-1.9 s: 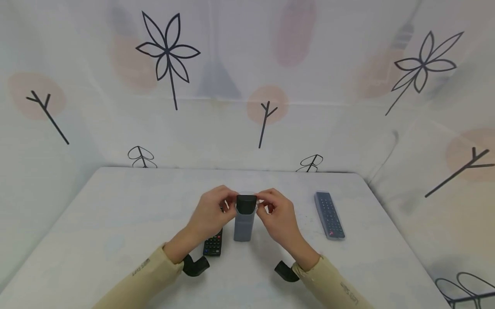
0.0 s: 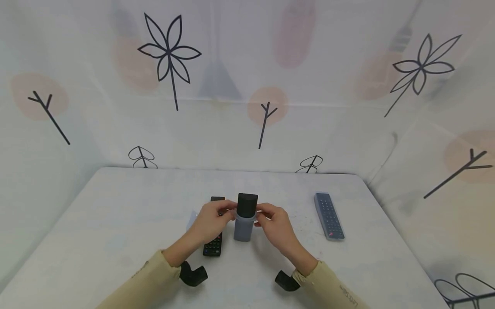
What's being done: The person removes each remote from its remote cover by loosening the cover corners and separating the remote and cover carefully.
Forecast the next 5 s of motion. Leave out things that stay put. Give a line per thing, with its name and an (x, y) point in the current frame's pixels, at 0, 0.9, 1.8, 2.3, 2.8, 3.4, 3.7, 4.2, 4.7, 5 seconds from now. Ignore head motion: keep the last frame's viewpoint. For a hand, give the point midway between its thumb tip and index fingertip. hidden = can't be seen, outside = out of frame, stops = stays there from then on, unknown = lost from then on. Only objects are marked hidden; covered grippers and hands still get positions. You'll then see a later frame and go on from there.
left hand: (243, 211) (243, 213) (243, 220) (242, 224) (241, 227) (240, 227) (240, 228) (240, 230) stops
right hand: (261, 212) (256, 210) (258, 221) (258, 224) (258, 228) (258, 229) (257, 229) (258, 231) (261, 234) (261, 235)

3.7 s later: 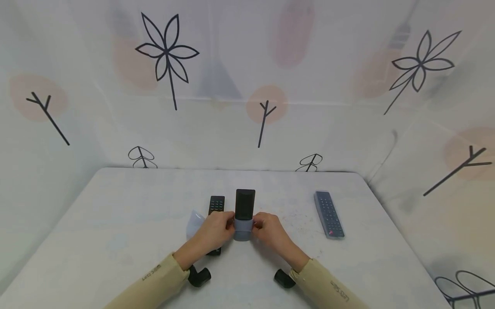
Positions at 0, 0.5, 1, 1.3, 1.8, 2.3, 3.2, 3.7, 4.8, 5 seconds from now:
translucent pale blue remote cover: (243, 229) (243, 230) (243, 231) (242, 230) (242, 231) (242, 231) (243, 230) (244, 230) (231, 219) (231, 219)
left hand: (239, 227) (240, 229) (240, 232) (240, 231) (241, 228) (247, 219) stops
right hand: (257, 228) (258, 231) (261, 233) (261, 234) (259, 234) (259, 233) (260, 222) (266, 201) stops

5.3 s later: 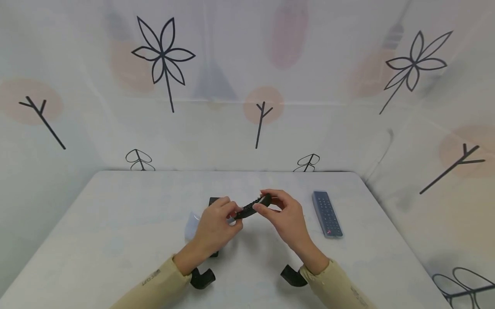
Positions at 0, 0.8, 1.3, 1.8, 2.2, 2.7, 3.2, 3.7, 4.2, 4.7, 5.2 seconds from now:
black remote control with white label: (244, 212) (249, 209) (254, 211) (254, 210) (256, 210) (252, 209) (255, 209) (258, 212) (257, 220) (260, 215) (256, 218)
translucent pale blue remote cover: (230, 219) (228, 213) (233, 214) (232, 212) (233, 212) (231, 211) (232, 209) (234, 210) (234, 215) (235, 212) (231, 215)
left hand: (246, 218) (243, 219) (228, 210) (228, 213) (229, 213) (228, 210) (226, 206) (228, 207) (230, 212) (226, 214) (221, 214)
right hand: (265, 199) (274, 202) (282, 203) (281, 205) (282, 206) (281, 203) (282, 206) (282, 211) (276, 220) (282, 211) (279, 215)

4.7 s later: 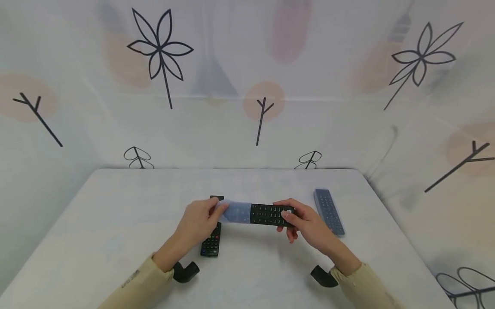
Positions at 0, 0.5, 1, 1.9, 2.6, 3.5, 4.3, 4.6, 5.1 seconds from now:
black remote control with white label: (261, 215) (257, 217) (258, 220) (258, 222) (260, 223) (263, 225) (265, 227) stops
translucent pale blue remote cover: (235, 212) (232, 214) (231, 216) (228, 219) (226, 219) (224, 220) (221, 222) stops
left hand: (227, 213) (221, 214) (220, 216) (217, 220) (215, 220) (213, 221) (212, 222) stops
right hand: (283, 211) (281, 214) (283, 217) (286, 219) (288, 220) (292, 222) (294, 225) unknown

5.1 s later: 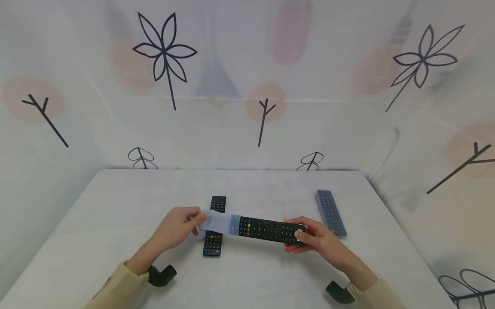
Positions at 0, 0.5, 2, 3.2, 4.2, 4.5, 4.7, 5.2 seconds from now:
black remote control with white label: (268, 230) (268, 232) (287, 227) (278, 242) (276, 242) (274, 240) (276, 236) (270, 237)
translucent pale blue remote cover: (220, 222) (217, 224) (188, 206) (213, 214) (230, 222) stops
left hand: (211, 223) (208, 224) (181, 210) (210, 211) (231, 215) (234, 210) (236, 208) (238, 208)
right hand: (296, 229) (295, 231) (315, 228) (306, 232) (303, 228) (302, 223) (305, 219) (296, 213)

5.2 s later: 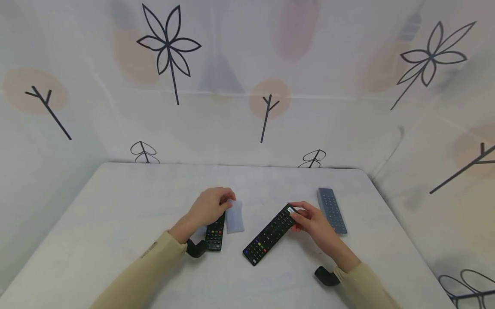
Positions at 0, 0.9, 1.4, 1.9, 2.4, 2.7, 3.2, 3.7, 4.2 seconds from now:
black remote control with white label: (271, 233) (257, 229) (255, 224) stops
right hand: (297, 210) (275, 202) (267, 198) (263, 198) (265, 197) (271, 194) (307, 188) (340, 190) (339, 199)

